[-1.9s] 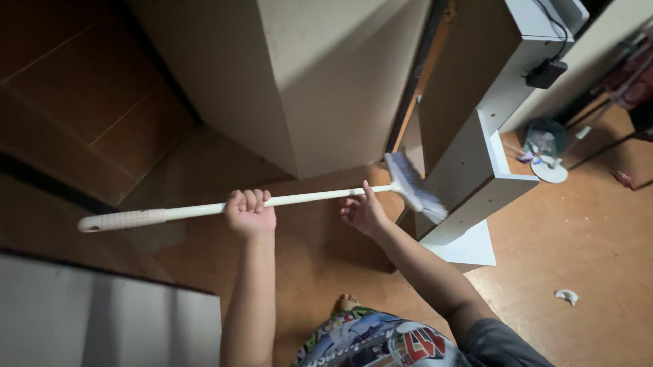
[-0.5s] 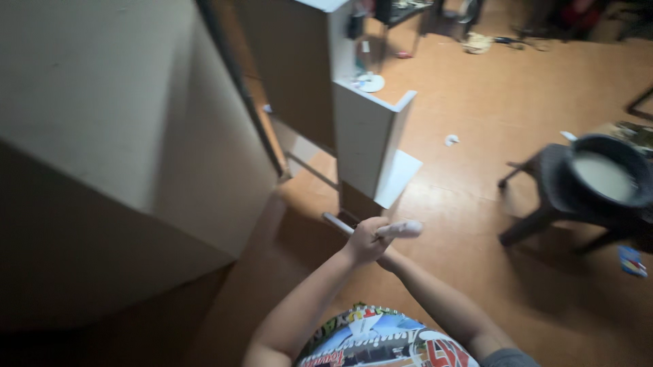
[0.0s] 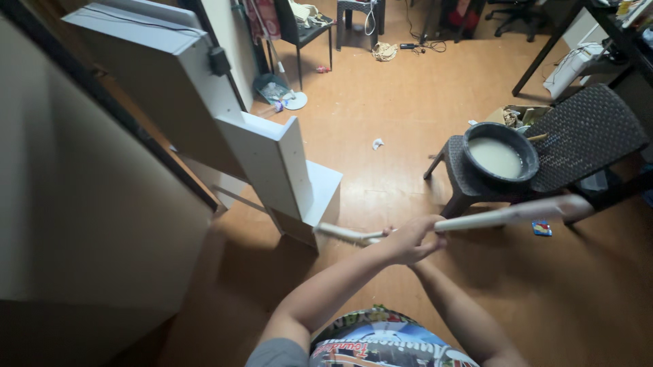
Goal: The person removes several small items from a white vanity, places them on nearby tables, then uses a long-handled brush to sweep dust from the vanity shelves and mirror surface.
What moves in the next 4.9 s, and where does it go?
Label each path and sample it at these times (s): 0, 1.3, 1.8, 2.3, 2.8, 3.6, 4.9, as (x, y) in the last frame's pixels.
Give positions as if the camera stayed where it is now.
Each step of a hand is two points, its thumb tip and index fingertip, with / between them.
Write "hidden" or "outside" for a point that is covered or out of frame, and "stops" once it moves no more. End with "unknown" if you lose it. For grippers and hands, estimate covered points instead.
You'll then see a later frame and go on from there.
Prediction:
white long-handled brush with grey bristles: (434, 226) (341, 131) (309, 88) (279, 24) (216, 20) (206, 46) (157, 14)
left hand: (444, 243)/(447, 231) (355, 134)/(343, 137) (324, 94)/(304, 77) (262, 91)/(255, 94) (215, 86)/(209, 84) (194, 104)/(182, 113) (164, 64)/(148, 68)
right hand: (408, 217)/(402, 229) (330, 120)/(323, 133) (291, 101)/(290, 105) (271, 24)/(274, 26) (207, 6)/(212, 7) (187, 51)/(193, 55) outside

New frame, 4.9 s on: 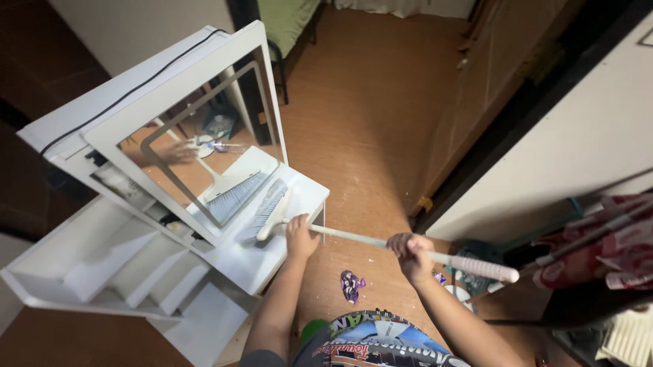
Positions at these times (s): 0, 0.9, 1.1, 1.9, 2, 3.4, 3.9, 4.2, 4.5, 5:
white long-handled brush with grey bristles: (365, 240) (405, 238) (365, 240) (394, 252) (382, 253) (379, 233) (356, 242) (369, 269) (361, 264) (389, 257)
left hand: (319, 233)/(308, 215) (355, 216)/(348, 214) (325, 238)/(322, 236) (344, 234)/(349, 231) (325, 240)/(326, 237) (352, 205)/(345, 206) (331, 208)/(320, 210) (320, 257)/(320, 254) (316, 256)/(313, 255) (354, 244)/(349, 242)
right hand: (411, 243)/(412, 256) (454, 258)/(457, 268) (407, 246)/(413, 253) (458, 284)/(459, 289) (432, 271)/(436, 279) (545, 338)/(521, 338) (466, 337)/(461, 330) (420, 292)/(424, 297) (417, 270)/(420, 278) (429, 281)/(436, 295)

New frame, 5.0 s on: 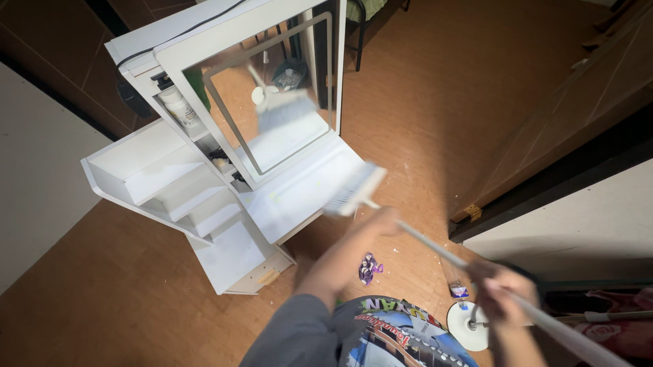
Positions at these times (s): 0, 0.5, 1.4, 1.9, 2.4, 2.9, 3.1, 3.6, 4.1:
white long-handled brush with grey bristles: (441, 251) (452, 239) (395, 229) (339, 225) (294, 220) (324, 233) (337, 235) (344, 240) (356, 236)
left hand: (402, 231)/(397, 227) (397, 210)/(398, 207) (349, 237)/(346, 234) (287, 231)/(289, 227) (266, 221)/(265, 217) (284, 246)/(277, 238) (292, 254)/(285, 249) (312, 254)/(305, 250) (333, 248)/(323, 222)
right hand: (489, 281)/(492, 297) (534, 287)/(527, 300) (470, 212)/(470, 224) (388, 212)/(387, 230) (307, 212)/(308, 222) (348, 217)/(354, 231) (368, 216)/(372, 231) (365, 241)/(371, 246) (354, 222)/(352, 218)

